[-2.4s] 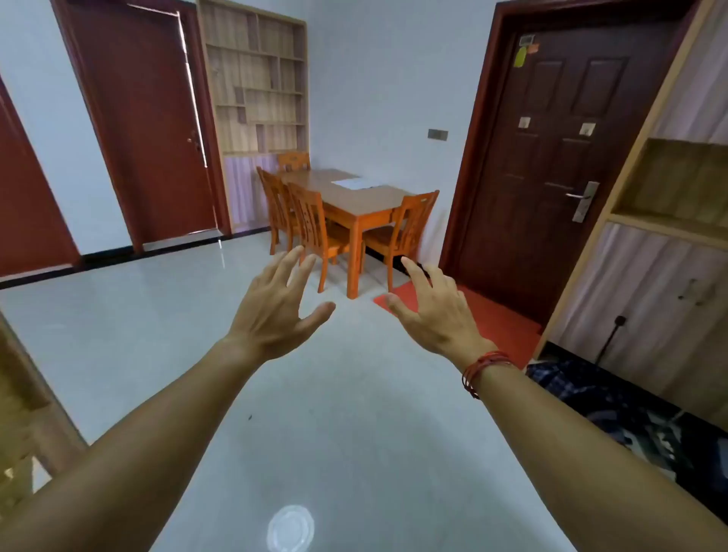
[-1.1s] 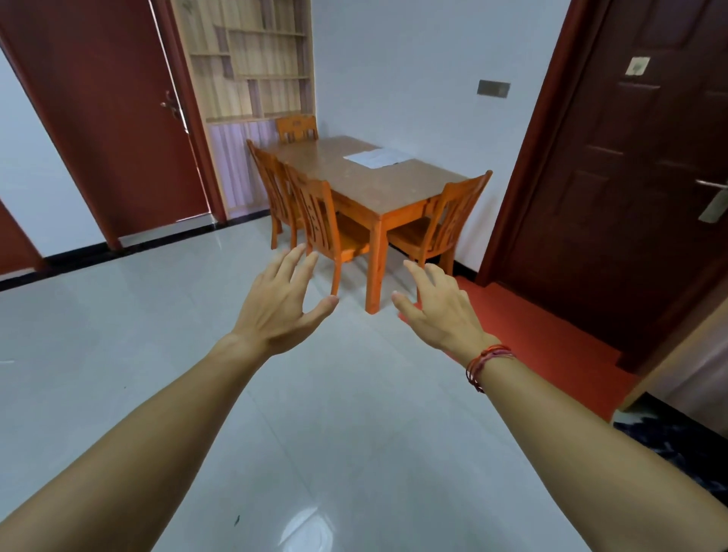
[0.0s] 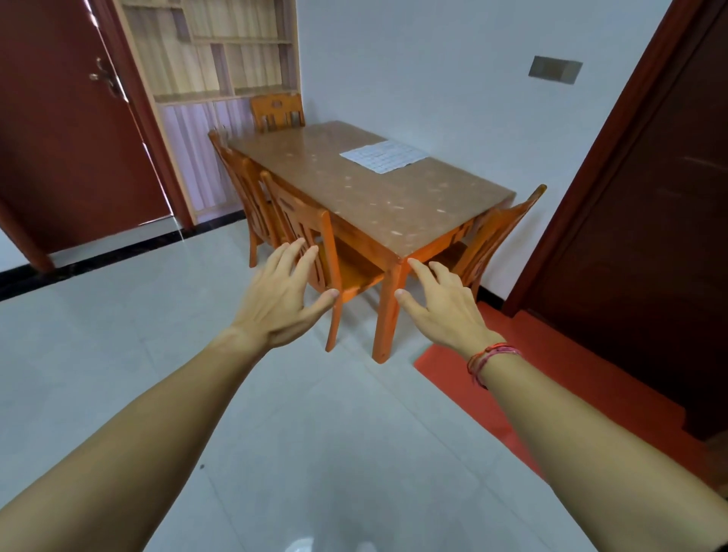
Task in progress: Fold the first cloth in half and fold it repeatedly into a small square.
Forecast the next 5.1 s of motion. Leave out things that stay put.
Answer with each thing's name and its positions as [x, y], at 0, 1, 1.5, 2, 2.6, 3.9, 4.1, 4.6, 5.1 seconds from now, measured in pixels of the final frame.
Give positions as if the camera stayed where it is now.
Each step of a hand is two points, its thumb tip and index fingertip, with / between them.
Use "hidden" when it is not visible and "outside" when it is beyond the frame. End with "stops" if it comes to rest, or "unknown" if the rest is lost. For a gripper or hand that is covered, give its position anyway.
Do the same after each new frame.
left hand: [337, 286]/[311, 245] [342, 161]/[332, 143] [344, 132]/[341, 122] [355, 131]/[351, 124] [359, 137]/[356, 130] [371, 167]/[370, 161] stops
right hand: [401, 288]/[413, 256] [374, 173]/[380, 161] [374, 144]/[384, 133] [384, 140]/[393, 131] [380, 140]/[387, 133] [376, 168]/[383, 161] [376, 168]/[382, 162] [380, 168]/[380, 169] [382, 166]/[381, 168]

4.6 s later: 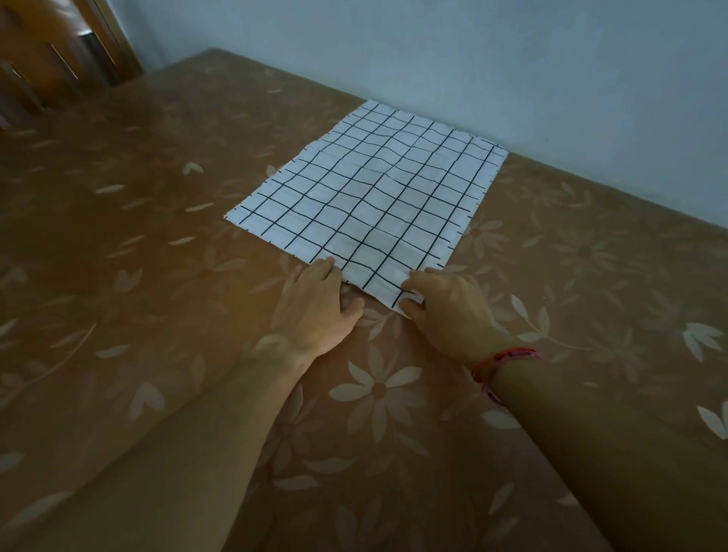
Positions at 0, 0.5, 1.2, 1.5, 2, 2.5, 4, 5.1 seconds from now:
white grid-patterned cloth: [374, 196] [375, 195] [394, 210] [398, 257] [458, 389] outside outside outside
left hand: [360, 291]/[342, 264] [364, 283]/[356, 263] [364, 274]/[352, 290] [377, 366]/[362, 379] outside outside [407, 471]/[389, 489] outside
right hand: [403, 295]/[400, 287] [407, 280]/[403, 286] [445, 353]/[450, 298] [515, 386]/[513, 382] outside outside outside outside

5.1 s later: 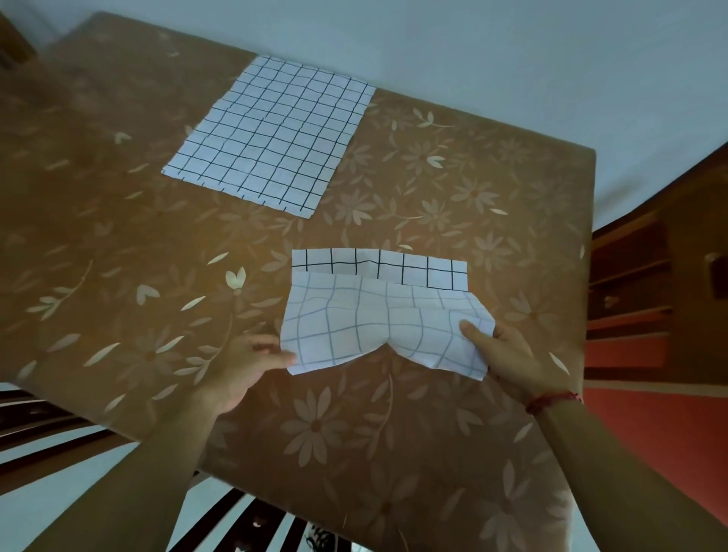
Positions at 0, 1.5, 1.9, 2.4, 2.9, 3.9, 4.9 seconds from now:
white grid-patterned cloth: [382, 313] [364, 348] stops
left hand: [298, 359]/[300, 354] [266, 378]/[255, 365] [337, 419]/[338, 390] [324, 438]/[311, 392] [358, 442]/[350, 396] [344, 420]/[331, 378] [374, 413]/[372, 370]
right hand: [460, 322]/[454, 319] [464, 381]/[466, 359] [429, 386]/[440, 355] [407, 413]/[425, 369] [373, 429]/[379, 385] [422, 410]/[441, 375] [457, 378]/[469, 372]

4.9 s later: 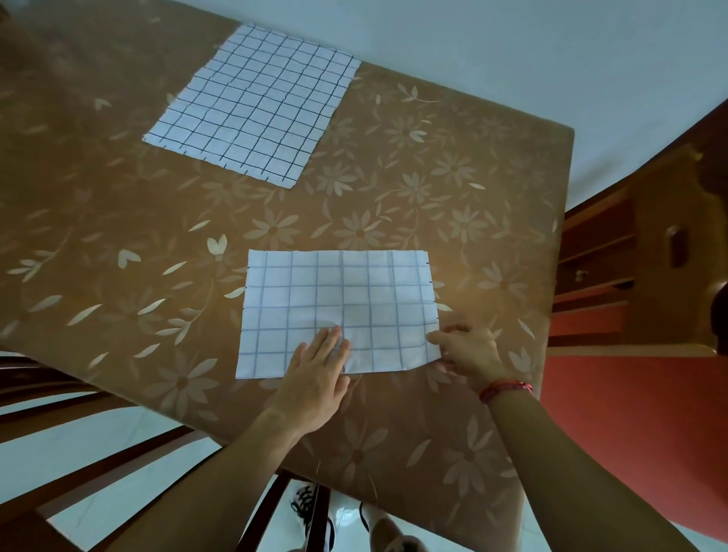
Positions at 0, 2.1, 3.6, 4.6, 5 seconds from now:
white grid-patterned cloth: [339, 312] [350, 366] [354, 352] stops
left hand: [348, 370]/[348, 331] [285, 407]/[300, 395] [287, 389]/[278, 355] [332, 434]/[330, 387] [329, 435]/[323, 392]
right hand: [428, 338]/[440, 333] [412, 399]/[421, 397] [407, 370]/[417, 377] [352, 417]/[362, 373] [323, 439]/[338, 391]

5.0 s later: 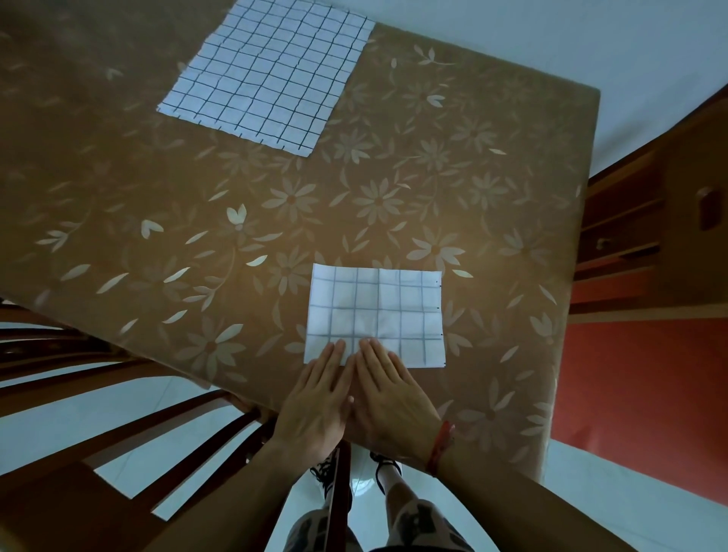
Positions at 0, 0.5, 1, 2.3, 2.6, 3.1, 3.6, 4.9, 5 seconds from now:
white grid-patterned cloth: [375, 316] [375, 316] [374, 316] [376, 315] [376, 315] [375, 316] [376, 316] [373, 344] [373, 346]
left hand: [354, 395]/[346, 356] [346, 395]/[327, 352] [343, 379]/[327, 357] [355, 321]/[338, 291] [361, 368]/[364, 352] [360, 375]/[364, 357] [362, 378]/[365, 353] unknown
right hand: [349, 398]/[361, 354] [378, 402]/[406, 359] [404, 395]/[432, 363] [408, 345]/[427, 309] [447, 311]/[451, 326] [447, 313]/[444, 320] [425, 314]/[429, 317] unknown

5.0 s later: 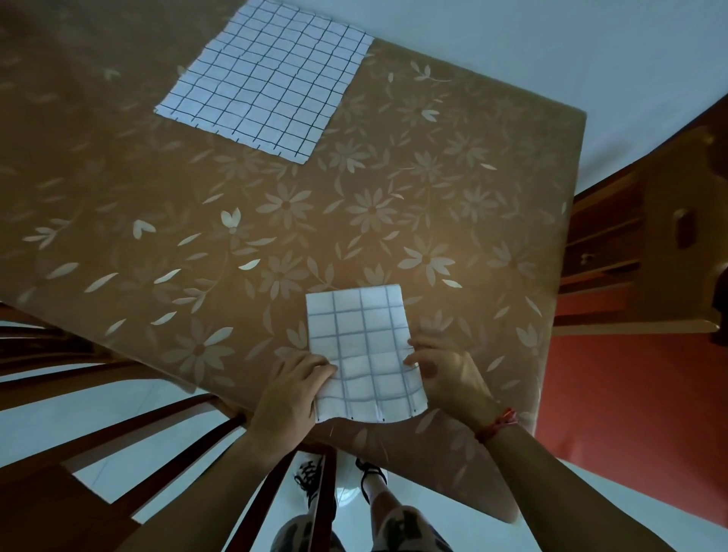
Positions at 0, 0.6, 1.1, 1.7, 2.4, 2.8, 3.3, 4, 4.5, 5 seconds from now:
white grid-patterned cloth: [363, 353] [358, 331] [358, 320] [358, 319] [359, 318] [359, 319] [352, 319] [358, 319] [359, 320] [362, 299]
left hand: [322, 388]/[333, 370] [322, 359]/[314, 353] [313, 336]/[310, 318] [316, 333]/[312, 301] [317, 333]/[310, 299] [317, 333]/[309, 299] [318, 333]/[310, 299] [319, 333]/[311, 299] [318, 333]/[311, 298] [342, 350]/[331, 301]
right hand: [460, 386]/[471, 384] [409, 352]/[407, 360] [403, 328]/[405, 335] [404, 320]/[414, 319] [324, 382]/[350, 337] [371, 378]/[401, 339] [375, 310]/[380, 280] [359, 275]/[380, 286] [376, 295]/[381, 294] [391, 304]/[386, 298]

